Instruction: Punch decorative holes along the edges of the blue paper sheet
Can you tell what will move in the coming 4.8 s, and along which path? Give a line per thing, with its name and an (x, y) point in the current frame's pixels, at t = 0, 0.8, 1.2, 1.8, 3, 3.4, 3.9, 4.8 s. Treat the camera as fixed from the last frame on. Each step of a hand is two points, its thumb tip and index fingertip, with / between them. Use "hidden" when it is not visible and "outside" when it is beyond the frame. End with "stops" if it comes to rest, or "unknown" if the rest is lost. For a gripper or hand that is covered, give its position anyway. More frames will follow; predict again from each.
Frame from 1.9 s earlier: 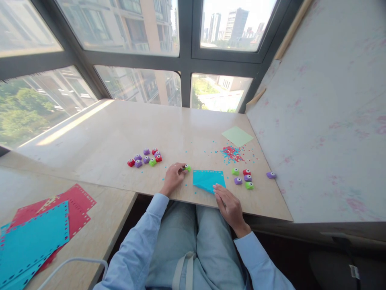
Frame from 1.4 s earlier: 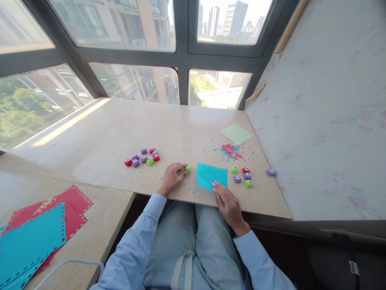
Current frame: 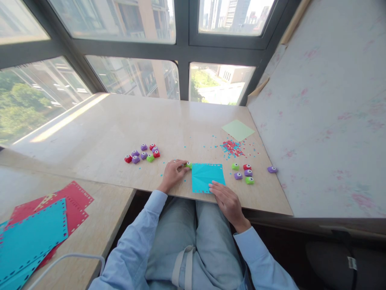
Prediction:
right hand: (216, 193)/(207, 190) (216, 194)/(207, 190) (216, 194)/(207, 189) (216, 194)/(207, 190) (214, 195)/(205, 192) (211, 195)/(204, 188) (204, 174)/(203, 164) (195, 164)/(195, 162)

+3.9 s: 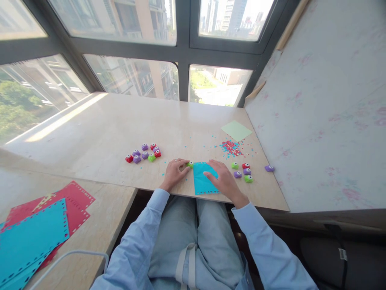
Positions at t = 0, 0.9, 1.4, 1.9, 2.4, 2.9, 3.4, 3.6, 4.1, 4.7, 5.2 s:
right hand: (205, 172)/(204, 163) (196, 163)/(196, 162) stops

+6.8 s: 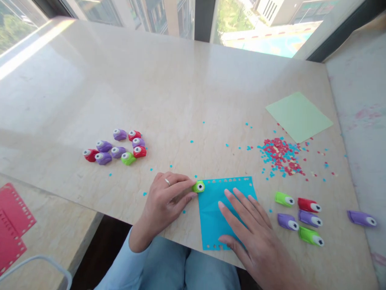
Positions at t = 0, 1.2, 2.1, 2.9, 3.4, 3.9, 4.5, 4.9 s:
green craft punch: (198, 187) (198, 188) (198, 198) (199, 192) (199, 183) (198, 181) (201, 182) (192, 176)
left hand: (194, 193)/(196, 185) (186, 189)/(189, 186) (210, 199)/(187, 197) (204, 197)/(189, 188) (202, 181)/(203, 174) (213, 179)/(213, 169) (204, 184)/(200, 166) (188, 176)/(191, 171)
right hand: (223, 234)/(217, 208) (248, 245)/(242, 231) (270, 259)/(261, 245) (266, 255)/(258, 244) (266, 256)/(257, 244) (266, 253)/(256, 240) (261, 247)/(251, 233) (261, 245)/(250, 232)

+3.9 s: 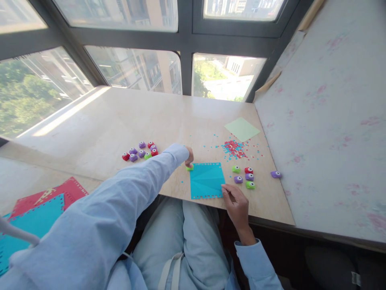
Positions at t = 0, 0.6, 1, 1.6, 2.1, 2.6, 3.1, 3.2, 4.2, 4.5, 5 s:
blue paper sheet: (207, 180) (207, 179) (207, 180) (206, 179) (196, 172) stops
green craft punch: (189, 168) (191, 168) (185, 165) (182, 159) (207, 171) (223, 176) (224, 162) (222, 161) stops
left hand: (198, 165)/(197, 160) (192, 167)/(190, 158) (183, 163)/(185, 162) (186, 161)/(183, 158) (210, 174)/(206, 172) (218, 184)/(223, 178) (212, 178)/(209, 166) (210, 174)/(208, 167) stops
right hand: (225, 190)/(221, 187) (223, 190)/(219, 187) (223, 189)/(219, 187) (221, 192)/(218, 190) (215, 188)/(213, 179) (216, 176)/(218, 171) (223, 164)/(221, 159) (223, 163)/(218, 159) (224, 163)/(214, 160) stops

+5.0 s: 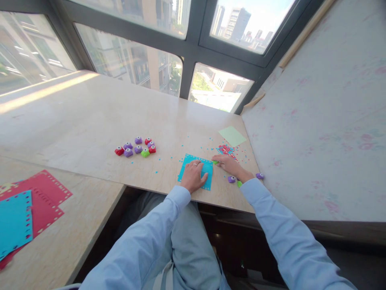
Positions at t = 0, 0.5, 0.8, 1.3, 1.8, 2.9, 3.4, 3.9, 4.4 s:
right hand: (219, 165)/(210, 161) (218, 165)/(210, 160) (216, 165)/(212, 157) (209, 173)/(211, 166) (212, 171)/(212, 167) (218, 164)/(212, 159) (214, 169)/(210, 165) (214, 166)/(211, 162) (214, 170)/(211, 166)

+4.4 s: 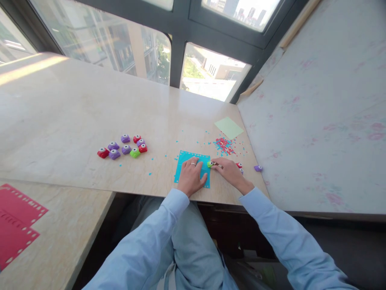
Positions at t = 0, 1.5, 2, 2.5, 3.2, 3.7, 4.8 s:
green craft punch: (210, 164) (210, 161) (209, 160) (209, 160) (210, 162) (210, 162) (224, 159)
right hand: (213, 166)/(209, 163) (212, 164)/(210, 162) (211, 162)/(209, 162) (212, 157)/(215, 159) (212, 161)/(213, 161) (212, 161)/(213, 160) (210, 183)/(208, 179)

